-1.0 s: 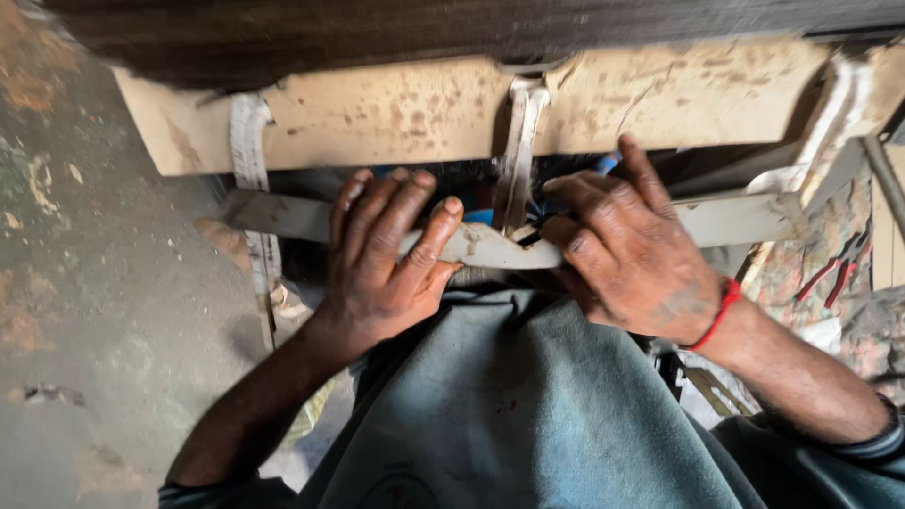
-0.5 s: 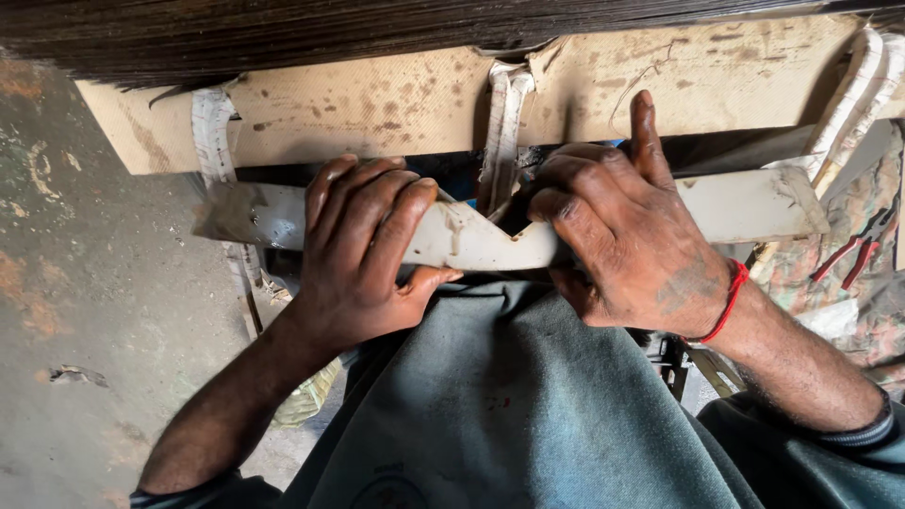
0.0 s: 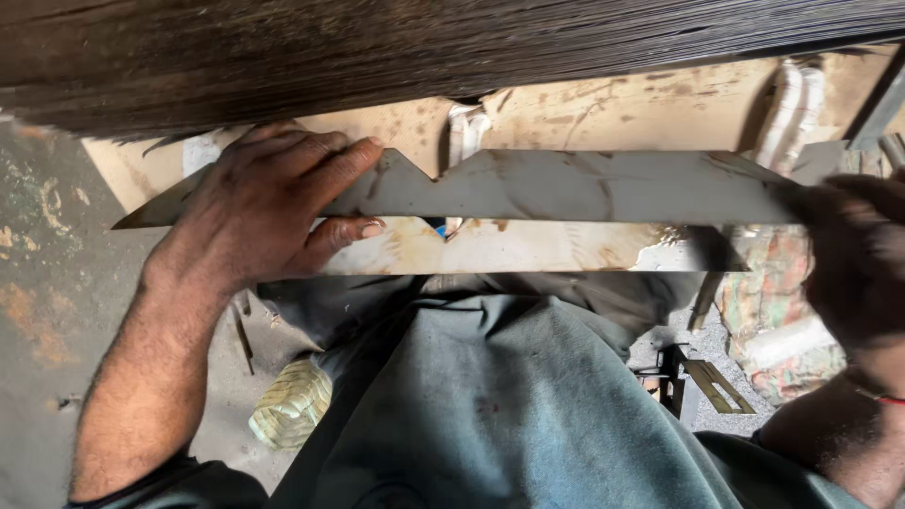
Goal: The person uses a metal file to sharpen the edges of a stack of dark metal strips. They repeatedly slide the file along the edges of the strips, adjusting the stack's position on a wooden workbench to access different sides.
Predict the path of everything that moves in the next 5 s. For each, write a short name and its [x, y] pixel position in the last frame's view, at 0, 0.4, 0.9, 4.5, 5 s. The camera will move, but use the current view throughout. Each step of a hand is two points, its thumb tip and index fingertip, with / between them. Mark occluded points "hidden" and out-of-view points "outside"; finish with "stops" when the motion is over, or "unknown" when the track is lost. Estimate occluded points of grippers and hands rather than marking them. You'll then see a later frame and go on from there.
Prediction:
grey V-notched metal strip: [455, 194] [574, 126] [670, 72] hidden hidden
left hand: [372, 236]/[365, 147] [563, 148]/[585, 116] [753, 71]/[753, 45] [348, 105]/[380, 123] [357, 99]/[386, 114]
right hand: [747, 239]/[757, 206] [865, 140]/[873, 141] [853, 40]/[903, 40] unknown

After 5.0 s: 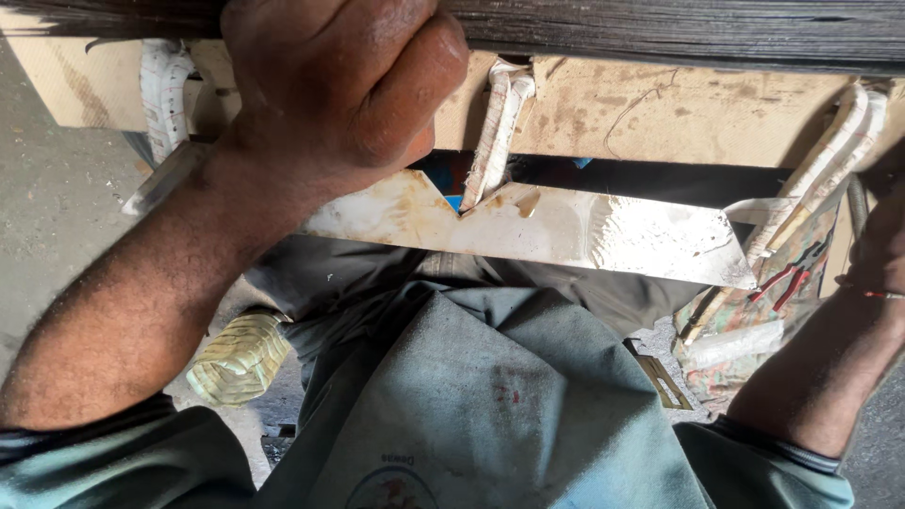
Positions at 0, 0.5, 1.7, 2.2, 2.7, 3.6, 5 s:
pointed steel knife: hidden hidden [627, 211] [653, 114] [753, 175] [845, 101] hidden
left hand: [385, 26]/[421, 53] [407, 30]/[418, 70] [428, 11]/[422, 48] [408, 33]/[409, 38] outside/[413, 43] [386, 32]/[370, 57] [407, 250]/[410, 158]

